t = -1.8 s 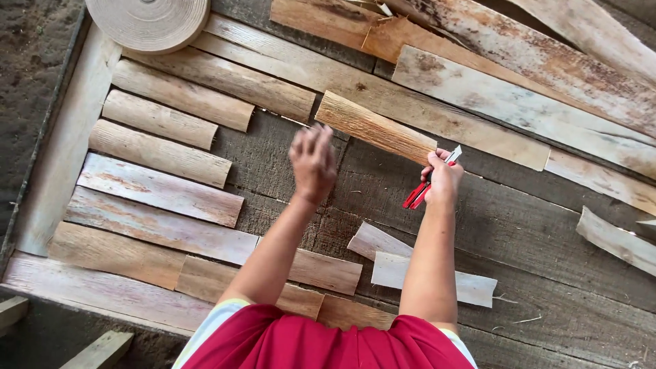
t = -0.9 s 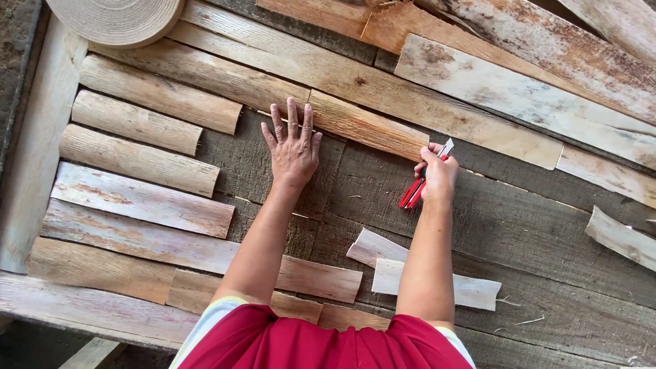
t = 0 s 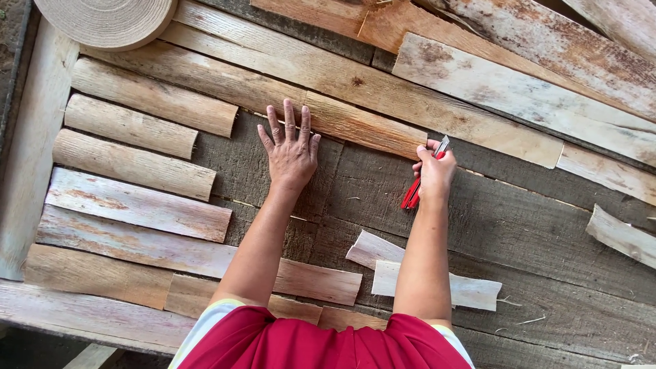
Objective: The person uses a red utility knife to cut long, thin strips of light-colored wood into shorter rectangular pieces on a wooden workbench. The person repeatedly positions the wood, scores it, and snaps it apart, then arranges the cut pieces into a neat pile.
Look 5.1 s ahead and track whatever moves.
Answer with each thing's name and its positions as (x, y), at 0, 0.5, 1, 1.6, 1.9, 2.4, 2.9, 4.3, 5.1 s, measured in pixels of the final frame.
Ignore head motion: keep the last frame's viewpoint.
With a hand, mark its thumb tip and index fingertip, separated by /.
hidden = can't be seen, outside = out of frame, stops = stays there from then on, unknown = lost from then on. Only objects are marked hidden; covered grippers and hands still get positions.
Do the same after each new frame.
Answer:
red utility knife: (426, 173) (427, 174) (428, 174) (429, 174) (429, 174) (447, 181) (414, 246) (382, 265) (331, 248)
pale grayish wood strip: (382, 252) (382, 252) (382, 252) (382, 252) (382, 252) (382, 252) (383, 247) (343, 233) (299, 240)
left hand: (318, 136)/(307, 107) (308, 134)/(290, 106) (296, 140)/(284, 119) (295, 140)/(285, 119) (296, 140)/(285, 119) (297, 143)/(289, 119) (363, 241)/(360, 220) (299, 214)/(275, 200) (297, 246)/(280, 222)
right hand: (420, 147)/(427, 144) (424, 149)/(430, 147) (422, 148)/(429, 148) (422, 148)/(428, 149) (422, 148)/(428, 148) (432, 169)/(434, 168) (406, 261)/(401, 246) (361, 281)/(379, 239) (318, 271)/(324, 229)

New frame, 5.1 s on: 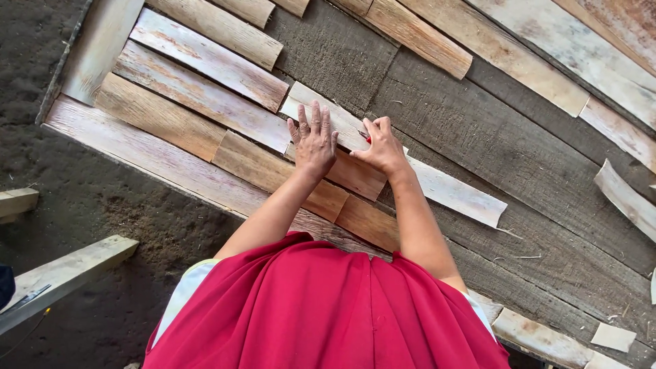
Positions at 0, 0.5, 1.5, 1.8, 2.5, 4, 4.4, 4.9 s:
red utility knife: (368, 138) (365, 139) (392, 146) (416, 171) (443, 171) (434, 132) (408, 118) (402, 119)
white curved wood strip: (447, 192) (447, 192) (447, 192) (453, 191) (460, 191) (380, 74) (352, 80) (354, 69)
left hand: (338, 131)/(326, 109) (336, 127)/(328, 103) (342, 132)/(328, 102) (344, 133)/(327, 101) (350, 127)/(337, 96) (347, 73)/(345, 77) (307, 63)/(306, 57) (316, 66)/(315, 58)
right hand: (353, 157)/(364, 123) (352, 158)/(361, 123) (382, 165)/(388, 134) (405, 193)/(415, 164) (427, 177)/(451, 157) (396, 128)/(426, 89) (383, 113)/(391, 94) (369, 117)/(383, 83)

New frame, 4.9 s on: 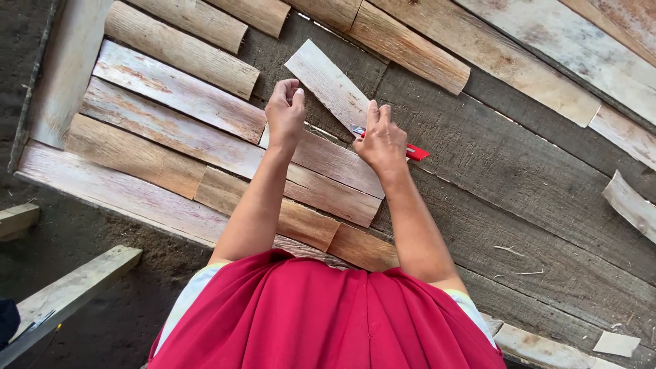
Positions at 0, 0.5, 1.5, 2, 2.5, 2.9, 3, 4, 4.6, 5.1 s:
red utility knife: (394, 145) (393, 138) (392, 94) (390, 93) (425, 114) (422, 111) (423, 111) (397, 146) (369, 175) (370, 172)
white curved wood strip: (339, 94) (340, 92) (357, 62) stops
left hand: (299, 91)/(297, 82) (312, 93)/(306, 77) (314, 70)/(287, 44) (315, 72)/(289, 44) (322, 69)/(288, 43) (323, 69)/(289, 43) unknown
right hand: (358, 143)/(372, 106) (355, 135)/(372, 97) (367, 94)/(377, 49) (367, 91)/(375, 45) (410, 111)/(429, 103) (409, 107)/(425, 102) (409, 107)/(425, 102) (383, 154)/(390, 150) (357, 185)/(366, 166) (358, 184)/(366, 164)

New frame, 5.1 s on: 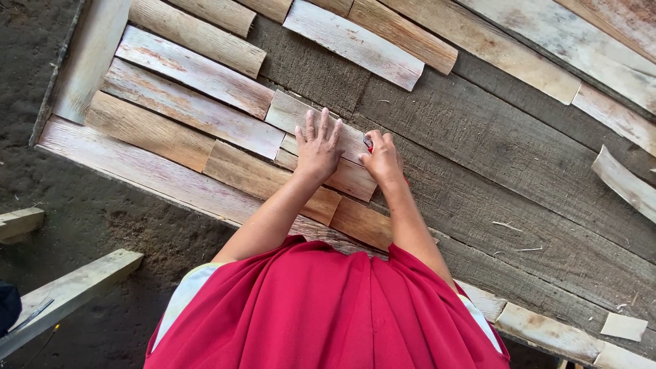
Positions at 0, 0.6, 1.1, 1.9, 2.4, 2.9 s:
red utility knife: (370, 148) (404, 158) (407, 215) (412, 237) (475, 261) (537, 288)
left hand: (344, 152)/(340, 123) (361, 179)/(360, 152) (363, 236)/(371, 206) (386, 241)/(391, 216) (440, 261)/(447, 236) (508, 295)/(514, 275)
right hand: (359, 160)/(367, 140) (396, 170)/(404, 163) (401, 228)/(405, 216) (409, 248)/(413, 241) (471, 267)/(472, 259) (536, 293)/(534, 287)

